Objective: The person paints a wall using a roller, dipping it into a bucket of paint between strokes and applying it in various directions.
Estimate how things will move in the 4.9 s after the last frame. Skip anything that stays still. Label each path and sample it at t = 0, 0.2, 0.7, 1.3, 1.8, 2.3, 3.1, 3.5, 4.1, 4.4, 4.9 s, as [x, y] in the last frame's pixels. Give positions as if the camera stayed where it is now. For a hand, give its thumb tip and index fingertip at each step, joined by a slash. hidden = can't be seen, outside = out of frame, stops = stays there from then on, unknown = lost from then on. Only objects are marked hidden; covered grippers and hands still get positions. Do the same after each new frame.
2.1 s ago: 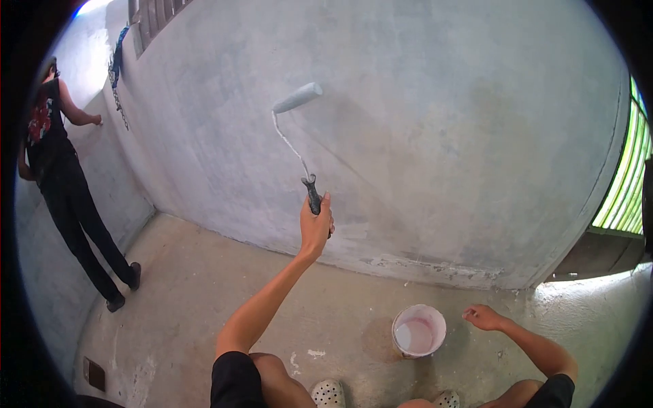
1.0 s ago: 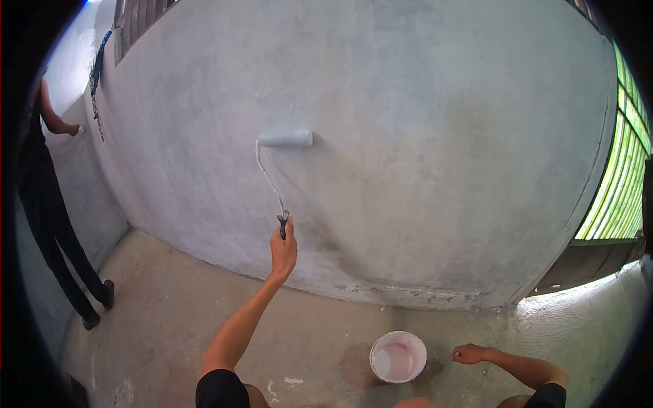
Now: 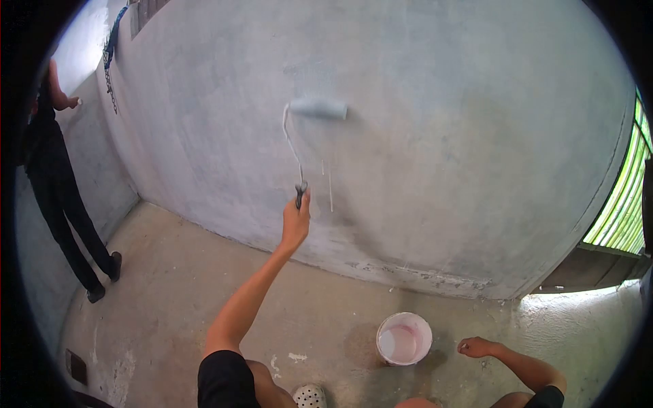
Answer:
paint roller with black handle: [299, 162] [301, 212] [297, 277] [311, 233] [306, 241] [305, 243] [314, 265] [319, 267] [320, 238] [321, 249] [322, 263]
left hand: [308, 192]/[305, 212] [309, 240]/[304, 257] [299, 300]/[294, 316] [321, 265]/[319, 277] [311, 271]/[307, 282] [312, 274]/[307, 286] [318, 293]/[310, 304] [323, 295]/[316, 306] [330, 271]/[325, 282] [329, 281]/[324, 291] [330, 293]/[323, 304]

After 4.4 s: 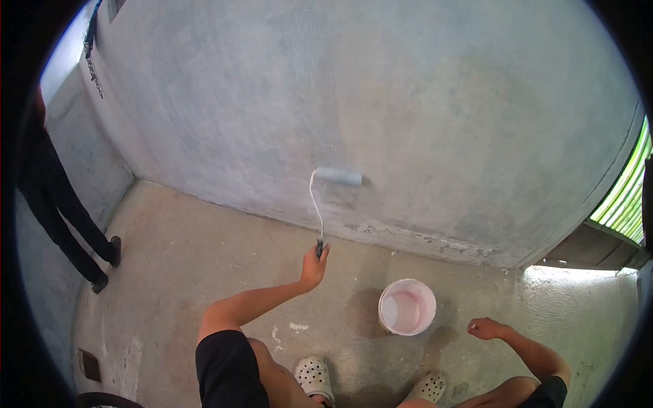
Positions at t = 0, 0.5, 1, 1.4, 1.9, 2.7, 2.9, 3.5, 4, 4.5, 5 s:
paint roller with black handle: [318, 212] [320, 226] [314, 153] [305, 155] [264, 155] [273, 182] [269, 157] [281, 216] [286, 231] stops
left hand: [328, 246]/[323, 257] [329, 260]/[322, 271] [326, 186]/[323, 203] [315, 188]/[311, 203] [282, 180]/[285, 196] [286, 212]/[284, 226] [283, 185]/[284, 201] [285, 246]/[282, 257] [287, 260]/[283, 269] stops

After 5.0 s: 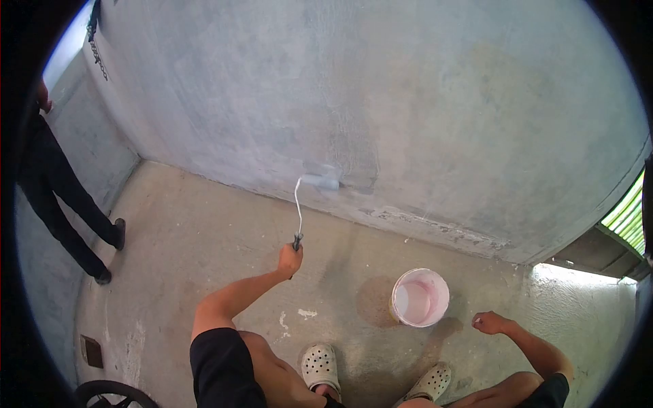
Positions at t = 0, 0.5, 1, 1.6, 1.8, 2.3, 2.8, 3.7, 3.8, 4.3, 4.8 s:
paint roller with black handle: [300, 213] [301, 213] [308, 216] [325, 212] [328, 198] [329, 227] [339, 234] [345, 142] [349, 150] [337, 234] [326, 223]
left hand: [301, 243]/[296, 254] [303, 245]/[298, 255] [314, 249]/[310, 261] [329, 245]/[322, 255] [335, 230]/[330, 242] [334, 258]/[327, 269] [340, 264]/[332, 275] [358, 179]/[350, 197] [360, 181]/[353, 200] [340, 264]/[333, 273] [333, 249]/[327, 263]

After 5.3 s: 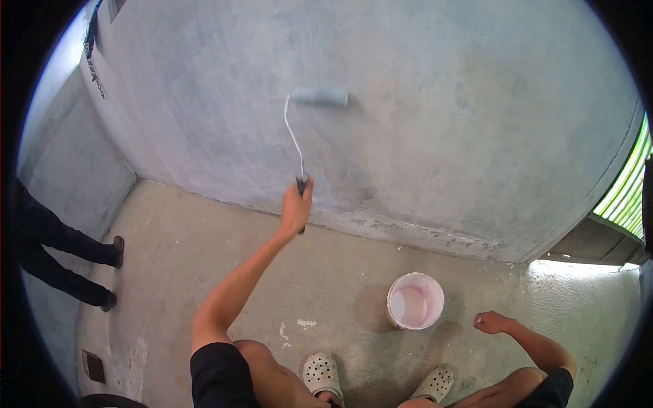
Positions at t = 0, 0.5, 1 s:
paint roller with black handle: [299, 151] [327, 92] [339, 93]
left hand: [311, 179]/[305, 198] [339, 130]/[339, 146] [348, 127]/[351, 145]

